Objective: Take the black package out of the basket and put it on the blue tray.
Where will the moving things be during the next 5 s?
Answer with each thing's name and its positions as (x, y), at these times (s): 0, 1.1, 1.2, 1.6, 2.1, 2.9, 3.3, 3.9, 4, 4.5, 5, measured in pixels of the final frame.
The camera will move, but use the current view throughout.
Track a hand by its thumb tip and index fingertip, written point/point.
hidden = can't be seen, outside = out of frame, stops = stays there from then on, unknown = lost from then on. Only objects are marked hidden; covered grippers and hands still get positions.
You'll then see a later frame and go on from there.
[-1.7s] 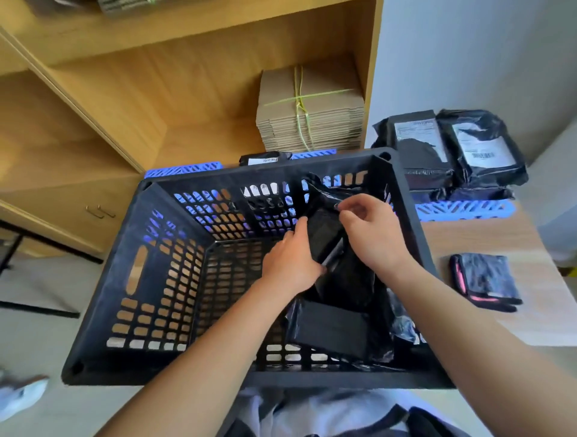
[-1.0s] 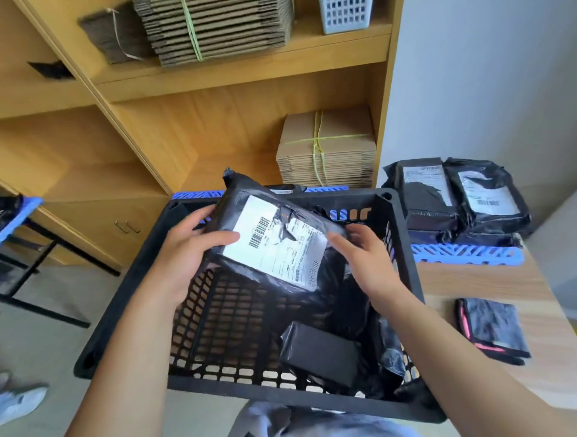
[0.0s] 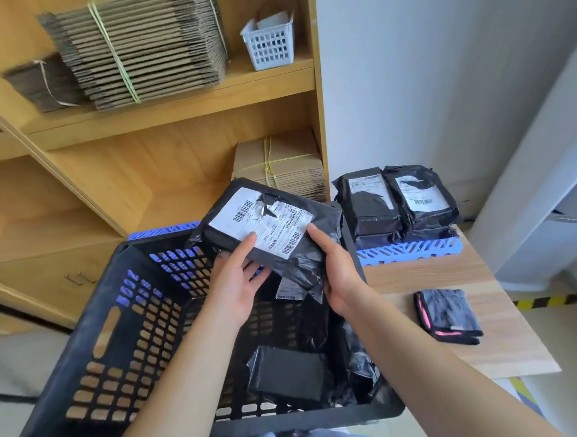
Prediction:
black package with torn white label: (269, 230) (196, 205) (178, 203) (108, 174) (186, 188) (276, 224) (267, 216) stops
black package with creased white label: (296, 289) (296, 289) (296, 289) (296, 289) (296, 289) (296, 289) (296, 289) (296, 289) (296, 289) (296, 289) (296, 271)
left hand: (258, 237)/(251, 233) (199, 222)/(205, 216) (179, 217)/(186, 210) (108, 188)/(121, 185) (182, 194)/(189, 193) (273, 229)/(273, 232) (250, 215)/(252, 217) (223, 252)/(233, 250) (235, 282)/(244, 279) (276, 309)/(277, 289) (292, 270)/(312, 235)
right hand: (302, 230)/(296, 242) (226, 227)/(227, 237) (203, 222)/(208, 235) (184, 192)/(179, 221) (279, 186)/(287, 207) (290, 197)/(288, 211) (286, 197)/(284, 209) (261, 191)/(268, 212) (257, 200)/(263, 208) (314, 300)/(310, 302) (295, 310)/(293, 319)

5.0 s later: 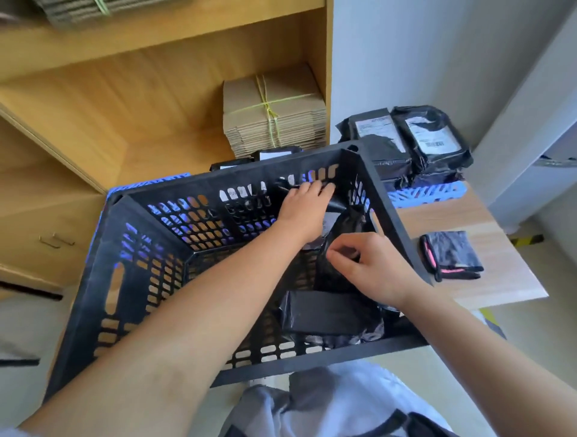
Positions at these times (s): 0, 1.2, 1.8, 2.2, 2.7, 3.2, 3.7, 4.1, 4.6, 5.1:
black package with creased white label: (317, 216) (259, 175) (216, 141) (176, 118) (165, 132) (227, 170) (225, 162) stops
left hand: (310, 216)/(331, 178) (207, 205)/(200, 202) (129, 194)/(134, 198) (119, 113)/(135, 121) (148, 131)/(157, 132) (216, 169)/(219, 169) (196, 156)/(195, 161) (201, 150)/(207, 147) (340, 262)/(327, 222) (328, 275)/(319, 235)
right hand: (329, 252)/(327, 262) (276, 217)/(270, 223) (209, 141)/(204, 140) (165, 106)/(171, 111) (249, 145)/(255, 154) (256, 147)/(261, 154) (248, 141)/(251, 148) (243, 139)/(247, 151) (364, 226)/(354, 227) (359, 230)/(352, 233)

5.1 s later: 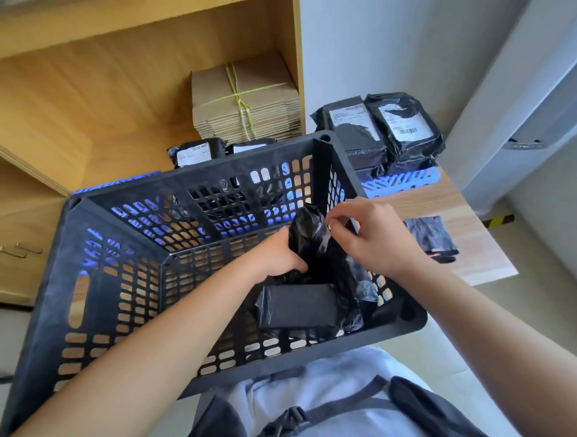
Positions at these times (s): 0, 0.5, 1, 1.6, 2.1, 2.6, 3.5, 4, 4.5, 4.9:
flat plain black package: (309, 239) (300, 239) (235, 207) (256, 229) (210, 196) (2, 206) (82, 221) (43, 219) (49, 232) (49, 232)
box-shaped black package: (299, 306) (299, 306) (299, 306) (299, 306) (299, 306) (299, 306) (299, 306) (299, 306) (299, 306) (311, 308)
left hand: (306, 269)/(296, 229) (297, 263)/(289, 235) (226, 223)/(211, 197) (197, 254)/(236, 239) (103, 227)/(64, 173) outside (65, 230)/(66, 233) (27, 194)/(23, 184) (167, 252)/(177, 245) (286, 324)/(296, 261)
right hand: (333, 222)/(326, 225) (332, 226)/(330, 231) (323, 230)/(321, 229) (262, 201)/(238, 217) (202, 175)/(199, 177) outside (70, 190)/(88, 198) (45, 182)/(51, 197) (268, 234)/(269, 246) (308, 243)/(315, 257)

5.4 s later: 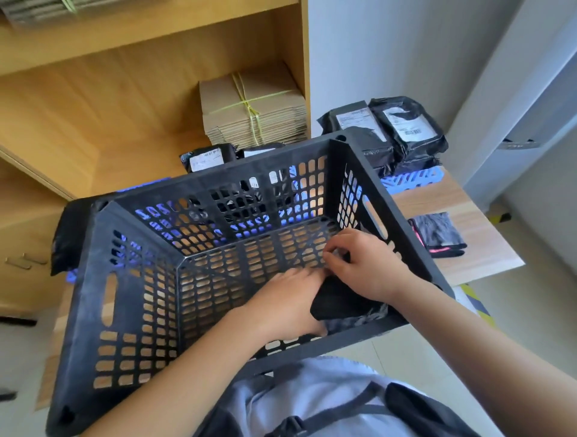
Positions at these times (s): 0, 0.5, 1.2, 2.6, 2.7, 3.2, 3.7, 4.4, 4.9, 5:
box-shaped black package: (344, 302) (320, 289) (184, 206) (23, 177) (48, 189) (140, 214) (140, 189) stops
crinkled glossy black package: (362, 285) (362, 285) (362, 285) (362, 285) (362, 285) hidden hidden (378, 275) (372, 292) (369, 290)
left hand: (329, 326)/(334, 277) (317, 305)/(323, 262) (102, 229)/(124, 229) outside (21, 211)/(24, 210) (121, 226)/(124, 223) (75, 221)/(65, 207) (372, 299)/(358, 244) (395, 249)/(379, 230) (394, 265)/(368, 238)
right hand: (325, 252)/(322, 255) (323, 241)/(324, 240) (245, 179)/(240, 190) (59, 132)/(96, 146) (123, 155)/(152, 167) (131, 171)/(164, 190) (116, 166)/(152, 192) (349, 194)/(347, 198) (351, 201)/(353, 207) (349, 201)/(352, 209)

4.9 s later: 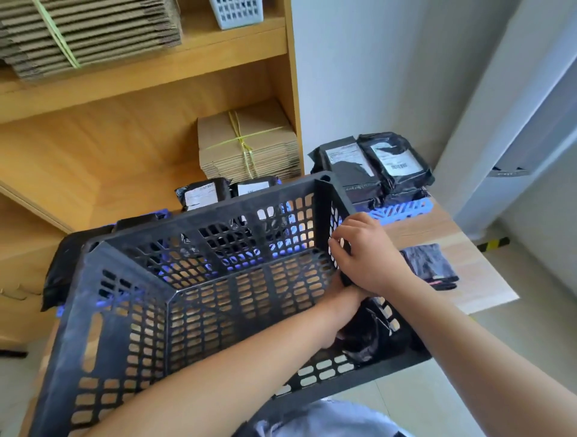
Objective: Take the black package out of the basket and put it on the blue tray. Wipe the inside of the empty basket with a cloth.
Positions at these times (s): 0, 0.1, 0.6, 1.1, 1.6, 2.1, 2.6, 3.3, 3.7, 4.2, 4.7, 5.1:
crinkled glossy black package: (363, 329) (361, 327) (310, 315) (237, 281) (226, 263) (146, 261) (10, 265) (81, 257) (69, 257) (80, 240) stops
left hand: (378, 290)/(363, 269) (378, 307)/(354, 276) (273, 317)/(267, 310) (144, 313)/(161, 300) (130, 286)/(129, 263) (76, 269)/(83, 256) outside (53, 248)/(58, 256) (35, 227)/(27, 222) (161, 211)/(169, 210) (377, 222)/(341, 223) (380, 234)/(367, 235)
right hand: (334, 242)/(336, 248) (332, 242)/(335, 249) (332, 233)/(332, 241) (278, 264)/(277, 237) (241, 272)/(240, 253) (177, 292)/(155, 284) (69, 275)/(77, 241) (109, 222)/(126, 241) (104, 222)/(120, 240) (259, 170)/(261, 194) (431, 274)/(434, 273) (426, 275)/(447, 277)

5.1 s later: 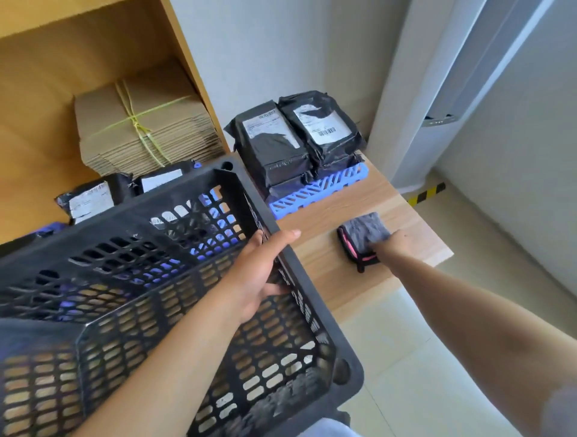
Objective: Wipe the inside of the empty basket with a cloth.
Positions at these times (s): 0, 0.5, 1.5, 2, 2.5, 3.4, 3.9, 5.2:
gray and pink cloth: (364, 239) (347, 221) (186, 180) (229, 168) (240, 176) (161, 207) (190, 189) (85, 238)
left hand: (299, 230)/(290, 229) (290, 217)/(275, 228) (169, 177)/(173, 131) (222, 175)/(220, 167) (220, 177)/(215, 168) (131, 216)/(140, 179) (174, 196)/(162, 179) (71, 241)/(66, 194)
right hand: (369, 246)/(390, 243) (340, 217)/(348, 218) (191, 183)/(199, 197) (233, 176)/(235, 180) (237, 191)/(246, 186) (240, 194)/(251, 176) (245, 189)/(250, 177) (247, 203)/(215, 150)

